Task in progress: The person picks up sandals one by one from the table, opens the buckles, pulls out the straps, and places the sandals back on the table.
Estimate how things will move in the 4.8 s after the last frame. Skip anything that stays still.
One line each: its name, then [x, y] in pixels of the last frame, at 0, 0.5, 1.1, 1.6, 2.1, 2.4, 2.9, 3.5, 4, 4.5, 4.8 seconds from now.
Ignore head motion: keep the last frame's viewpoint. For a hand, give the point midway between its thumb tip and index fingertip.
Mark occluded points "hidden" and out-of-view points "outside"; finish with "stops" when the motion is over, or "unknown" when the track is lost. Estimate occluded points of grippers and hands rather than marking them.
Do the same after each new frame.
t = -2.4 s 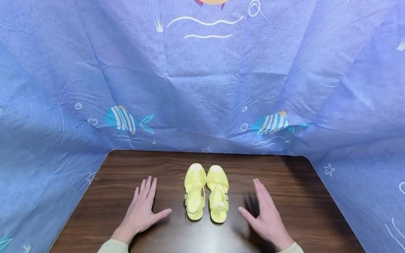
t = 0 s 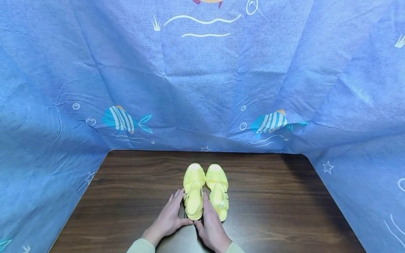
yellow buckled sandal: [194, 192] [192, 199] [194, 212] [195, 220] stops
left hand: [190, 211] [187, 221] [188, 235] [190, 243] [188, 244] [183, 232] [185, 232] [184, 233] [183, 236] [183, 240] [183, 240]
right hand: [199, 208] [193, 218] [197, 231] [198, 238] [199, 241] [208, 234] [200, 228] [182, 229] [183, 230] [187, 234] [186, 234]

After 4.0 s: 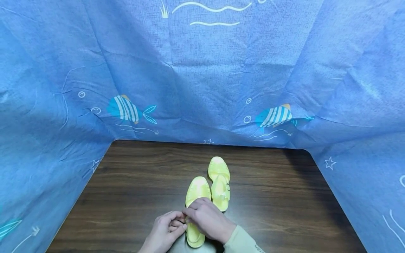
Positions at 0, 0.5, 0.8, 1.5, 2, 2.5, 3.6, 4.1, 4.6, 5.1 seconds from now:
right hand: [185, 219] [190, 224] [189, 223] [191, 222] [191, 223] [189, 226] [193, 218] [194, 219] [193, 218] [190, 218]

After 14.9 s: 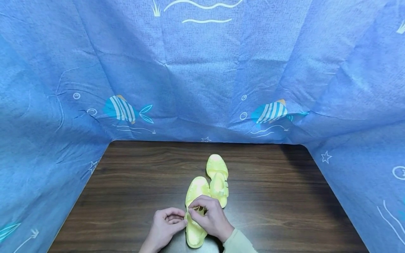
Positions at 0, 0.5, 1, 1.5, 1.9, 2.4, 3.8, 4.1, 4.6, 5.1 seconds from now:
yellow buckled sandal: [197, 212] [197, 211] [197, 211] [197, 210] [197, 211] [197, 211] [195, 211] [192, 208] [188, 194] [186, 183]
left hand: [186, 221] [187, 221] [187, 222] [187, 220] [186, 219] [182, 217] [190, 233] [187, 229] [183, 213] [181, 199]
right hand: [189, 212] [185, 219] [188, 217] [191, 218] [189, 221] [191, 221] [195, 231] [191, 228] [188, 212] [187, 196]

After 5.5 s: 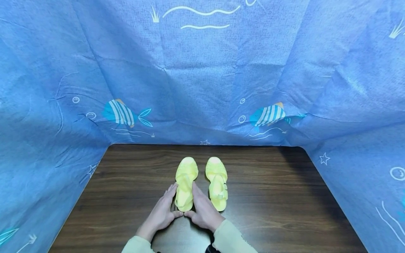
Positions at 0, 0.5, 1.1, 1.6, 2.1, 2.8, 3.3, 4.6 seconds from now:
yellow buckled sandal: [217, 183] [217, 183] [217, 183] [217, 183] [217, 183] [217, 185] [214, 195] [214, 209]
left hand: [179, 200] [171, 206] [181, 228] [207, 226] [211, 206] [214, 202] [210, 213] [205, 217]
right hand: [188, 198] [190, 206] [197, 227] [219, 225] [228, 204] [221, 200] [218, 211] [227, 218]

